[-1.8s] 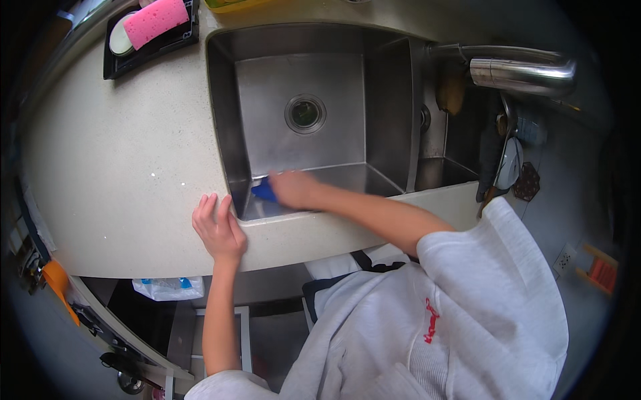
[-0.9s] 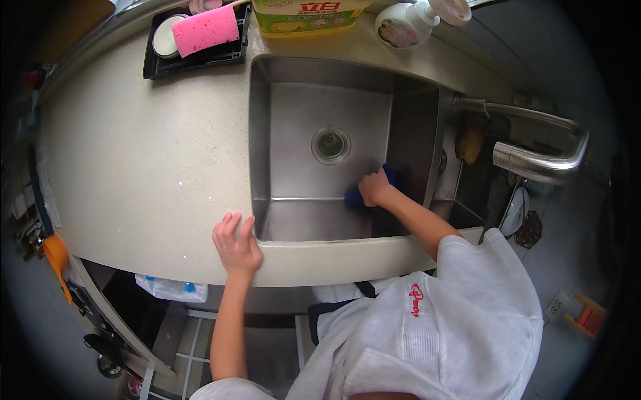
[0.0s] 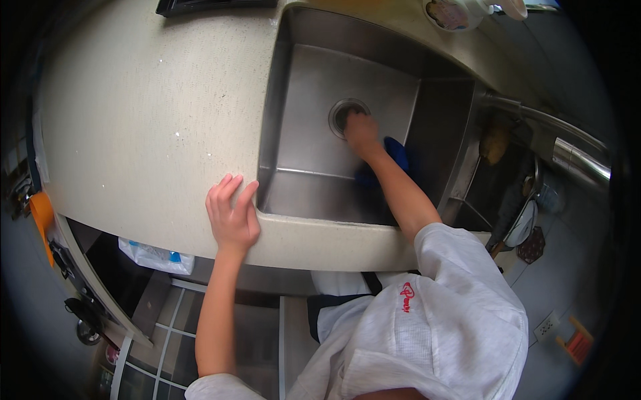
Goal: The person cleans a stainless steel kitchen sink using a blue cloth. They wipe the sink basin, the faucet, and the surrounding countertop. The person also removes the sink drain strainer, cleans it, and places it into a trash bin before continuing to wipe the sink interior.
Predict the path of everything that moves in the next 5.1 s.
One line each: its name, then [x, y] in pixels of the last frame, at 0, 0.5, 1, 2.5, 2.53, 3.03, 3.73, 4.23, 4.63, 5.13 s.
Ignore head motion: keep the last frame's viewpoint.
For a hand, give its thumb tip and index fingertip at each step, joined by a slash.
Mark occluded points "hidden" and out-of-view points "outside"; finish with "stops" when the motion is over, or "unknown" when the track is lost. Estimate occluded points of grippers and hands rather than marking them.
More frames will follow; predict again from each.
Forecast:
metal drain strainer: [348, 118] [347, 118] [348, 118] [360, 154] [354, 165] [131, 324] [138, 268] [125, 287] [128, 280] [130, 276]
left hand: [247, 199]/[254, 182] [245, 199]/[253, 182] [246, 199]/[254, 182] [252, 205]/[253, 189] [251, 212]/[249, 198] [227, 324]/[228, 321] [160, 266]/[130, 259] [157, 254]/[134, 247] [161, 247]/[140, 241] [164, 245]/[143, 239]
right hand: [350, 122]/[352, 119] [351, 123]/[352, 121] [353, 125]/[355, 123] [370, 156]/[368, 153] [369, 163]/[366, 159] [172, 287]/[169, 284] [167, 236]/[168, 234] [165, 250]/[162, 239] [152, 270]/[136, 259] [152, 284]/[135, 266]

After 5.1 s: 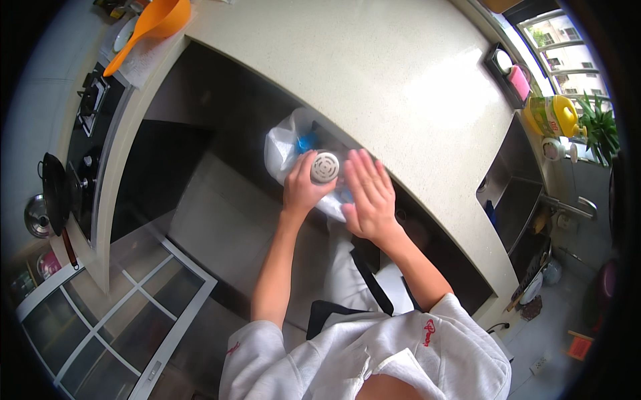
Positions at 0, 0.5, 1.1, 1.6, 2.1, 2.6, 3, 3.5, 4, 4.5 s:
metal drain strainer: [324, 167] [322, 167] [332, 162] [339, 167] [332, 175] [349, 163] [343, 177] [330, 180] [330, 170] [352, 174]
left hand: [334, 176]/[319, 152] [331, 174]/[314, 146] [340, 175]/[323, 143] [345, 177]/[337, 150] [334, 185]/[320, 153] [328, 190]/[303, 154] [327, 200]/[300, 161] [340, 195]/[320, 155] [343, 179]/[322, 151] [352, 169]/[330, 143]
right hand: [333, 199]/[341, 163] [342, 195]/[343, 157] [349, 190]/[356, 157] [337, 183]/[345, 145] [328, 191]/[335, 151] [356, 176]/[346, 148] [360, 183]/[343, 160] [340, 192]/[325, 160] [328, 192]/[335, 143] [334, 186]/[338, 144]

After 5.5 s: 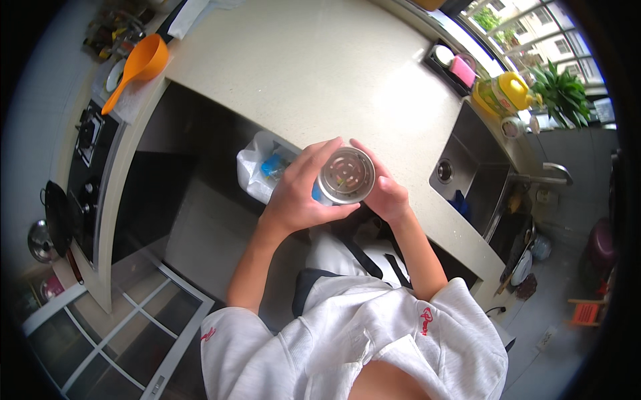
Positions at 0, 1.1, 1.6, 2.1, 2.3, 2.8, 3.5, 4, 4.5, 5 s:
blue cloth: [460, 203] [460, 203] [433, 210] [450, 182] [451, 156] [437, 218] [499, 272] [501, 261] [495, 215] [513, 226]
metal drain strainer: [346, 175] [450, 170] stops
left hand: [351, 204]/[343, 143] [433, 178]/[444, 161] [435, 172]/[431, 160] [442, 153]/[446, 140] [427, 152]/[431, 137] [429, 148]/[424, 135] [467, 209]/[468, 202] [563, 176]/[563, 162] [553, 188]/[560, 187] [522, 201]/[528, 197]
right hand: [385, 182]/[353, 145] [474, 220]/[474, 215] [435, 217]/[441, 210] [458, 179]/[461, 178] [450, 144]/[454, 146] [430, 212]/[425, 213] [513, 277]/[507, 266] [514, 257]/[506, 253] [508, 212]/[498, 203] [522, 228]/[518, 213]

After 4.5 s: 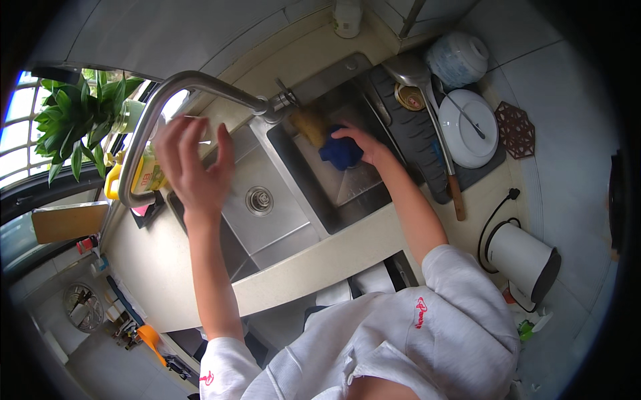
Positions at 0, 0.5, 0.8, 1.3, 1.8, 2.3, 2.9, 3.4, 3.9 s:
blue cloth: [340, 150] [354, 148] [371, 190] [380, 173] [340, 123] [319, 177] [391, 159] [350, 184] [345, 140]
brown loofah scrubber: [309, 127] [317, 117] [280, 52] [282, 62] stops
left hand: [221, 125]/[205, 114] [312, 119]/[312, 95] [296, 51]/[277, 42] [305, 173]/[298, 159] [316, 258]/[308, 250] stops
right hand: [334, 137]/[332, 126] [363, 138]/[342, 120] [381, 182]/[365, 161] [372, 177]/[383, 157] [342, 118]/[350, 108] [328, 189]/[318, 178] [376, 173]/[375, 169] [359, 186]/[356, 184] [356, 150]/[342, 137]

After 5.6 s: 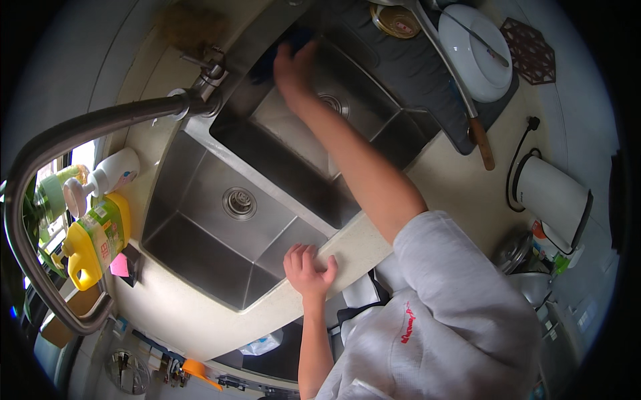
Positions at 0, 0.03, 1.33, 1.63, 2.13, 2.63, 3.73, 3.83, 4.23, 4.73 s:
blue cloth: [282, 52] [278, 54] [432, 109] [403, 82] [355, 47] [277, 124] [341, 198] [338, 195] [368, 164] [390, 107]
left hand: [329, 256]/[314, 250] [330, 256]/[315, 249] [337, 247]/[317, 243] [338, 246]/[317, 243] [337, 247]/[318, 242] [330, 252]/[315, 247] [331, 258]/[313, 250] [333, 258]/[315, 251] [334, 254]/[317, 249] [331, 249]/[317, 248]
right hand: [279, 41]/[297, 35] [266, 59]/[286, 47] [427, 95]/[420, 88] [361, 42]/[362, 41] [359, 67]/[358, 65] [238, 124]/[251, 115] [339, 233]/[338, 223] [348, 219]/[346, 208] [354, 193]/[358, 186] [385, 127]/[387, 117]

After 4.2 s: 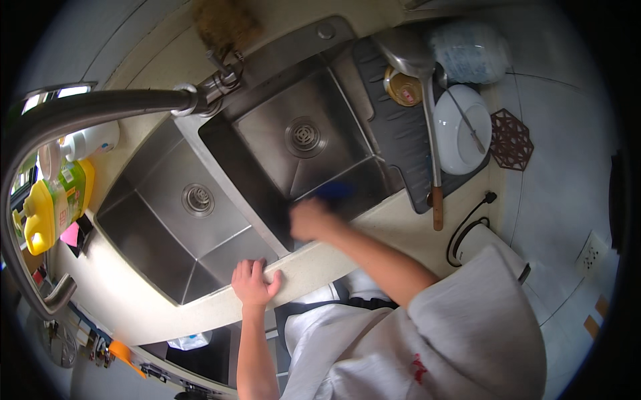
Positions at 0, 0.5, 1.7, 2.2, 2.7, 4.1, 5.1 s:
blue cloth: [329, 195] [364, 149] [147, 373] [155, 373] [160, 376] [92, 351] [169, 308]
left hand: [278, 270]/[264, 262] [277, 265]/[264, 261] [153, 379]/[107, 362] [130, 375]/[109, 370] [123, 374]/[113, 363] [70, 363]/[67, 360] [216, 339]/[213, 336]
right hand: [309, 218]/[314, 212] [354, 166]/[358, 157] [162, 382]/[139, 363] [132, 378]/[117, 366] [133, 389]/[119, 380] [65, 346]/[55, 336] [226, 315]/[224, 308]

